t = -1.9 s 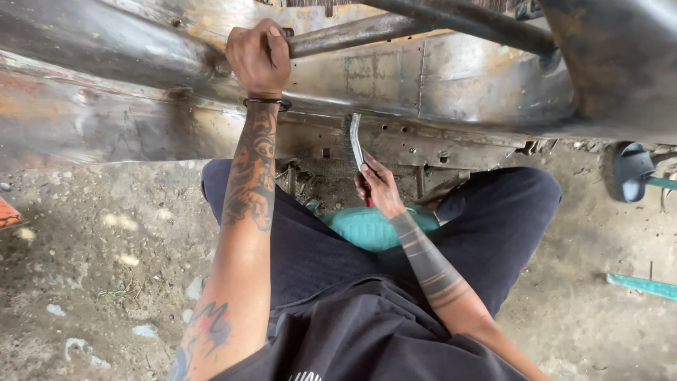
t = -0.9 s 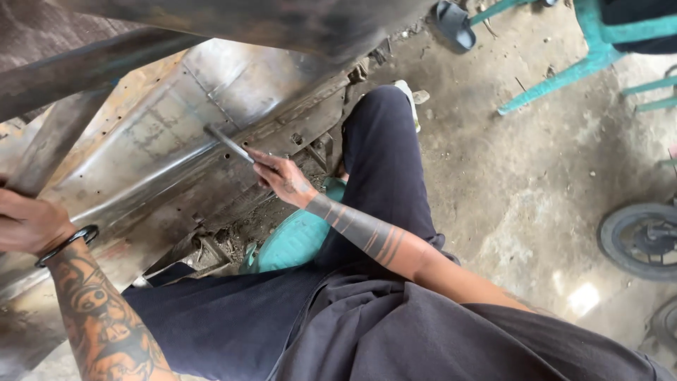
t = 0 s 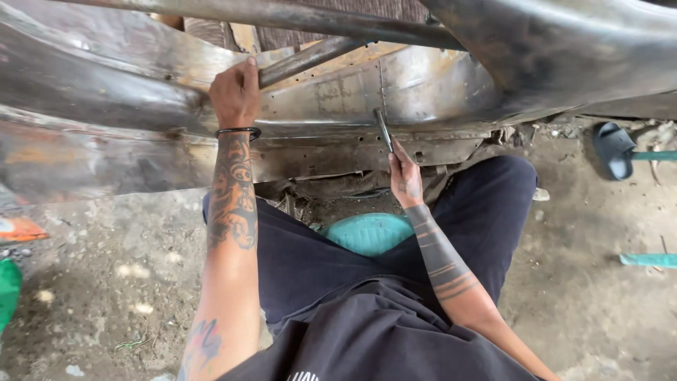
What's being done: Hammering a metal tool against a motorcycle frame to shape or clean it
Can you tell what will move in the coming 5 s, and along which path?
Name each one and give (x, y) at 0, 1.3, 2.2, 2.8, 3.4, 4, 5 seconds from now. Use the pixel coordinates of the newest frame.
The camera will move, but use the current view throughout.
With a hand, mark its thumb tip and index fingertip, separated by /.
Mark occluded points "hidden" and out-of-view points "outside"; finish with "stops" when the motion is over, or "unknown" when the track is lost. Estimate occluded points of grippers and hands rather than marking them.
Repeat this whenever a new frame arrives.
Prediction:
metal wire brush with red handle: (387, 142) (385, 145) (320, 129) (389, 152) (332, 149) (315, 130) (390, 173)
left hand: (250, 59)/(248, 91) (332, 198)/(303, 162) (335, 186)/(309, 158) (334, 181)/(305, 159) (337, 180)/(305, 163) stops
right hand: (391, 154)/(393, 137) (389, 158)/(390, 140) (330, 141)/(323, 123) (399, 166)/(393, 148) (340, 163)/(342, 150) (323, 145)/(318, 121) (395, 183)/(394, 163)

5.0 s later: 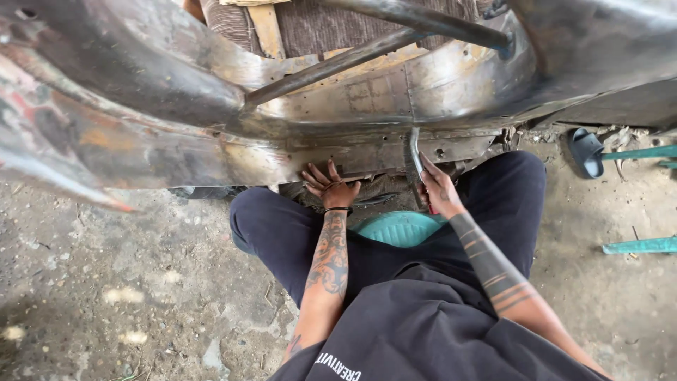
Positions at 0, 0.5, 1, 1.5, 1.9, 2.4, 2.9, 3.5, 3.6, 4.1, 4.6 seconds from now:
metal wire brush with red handle: (417, 165) (420, 143) (401, 149) stops
left hand: (359, 179)/(326, 159) (352, 189)/(328, 160) stops
right hand: (423, 173)/(420, 155) (414, 159)/(429, 131) (404, 163)/(404, 146) (404, 164)/(402, 149) (409, 162)/(408, 146) (407, 163)/(405, 148) stops

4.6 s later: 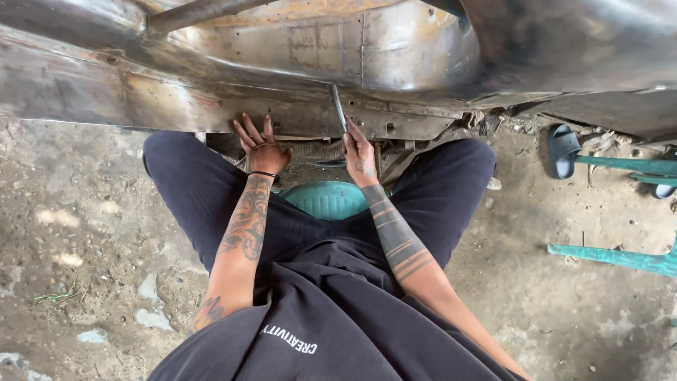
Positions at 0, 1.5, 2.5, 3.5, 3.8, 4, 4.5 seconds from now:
metal wire brush with red handle: (343, 120) (349, 113) (343, 119) (350, 112) (354, 111) (348, 115) (344, 117)
right hand: (346, 135)/(345, 118) (352, 133)/(351, 114) (347, 135)/(347, 116) (353, 130)/(354, 111) (355, 127)/(358, 109) (350, 130)/(353, 112) (350, 133)/(349, 117)

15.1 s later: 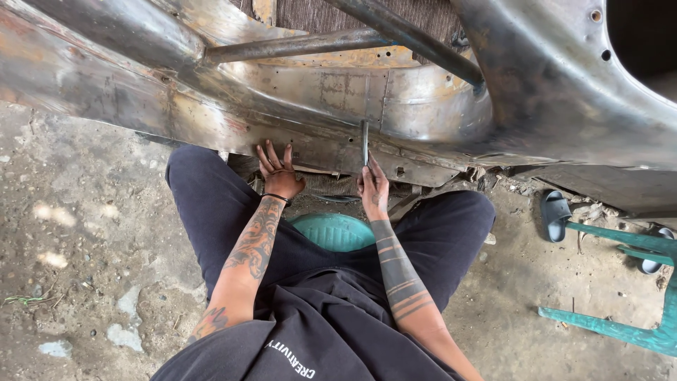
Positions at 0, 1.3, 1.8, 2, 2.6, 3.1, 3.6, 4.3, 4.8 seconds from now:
metal wire brush with red handle: (365, 152) (349, 159) (374, 150) (380, 152) (374, 148) (353, 148) (351, 129) (359, 153) (353, 147)
left hand: (302, 180)/(287, 144) (303, 180)/(286, 143) (295, 173)/(284, 139) (283, 132)/(261, 105) unknown
right hand: (365, 169)/(368, 154) (354, 173)/(353, 160) (374, 167)/(377, 152) (380, 167)/(384, 154) (374, 164)/(382, 146) (349, 163)/(360, 143) (350, 146)/(360, 125) (359, 167)/(366, 148) (353, 163)/(360, 143)

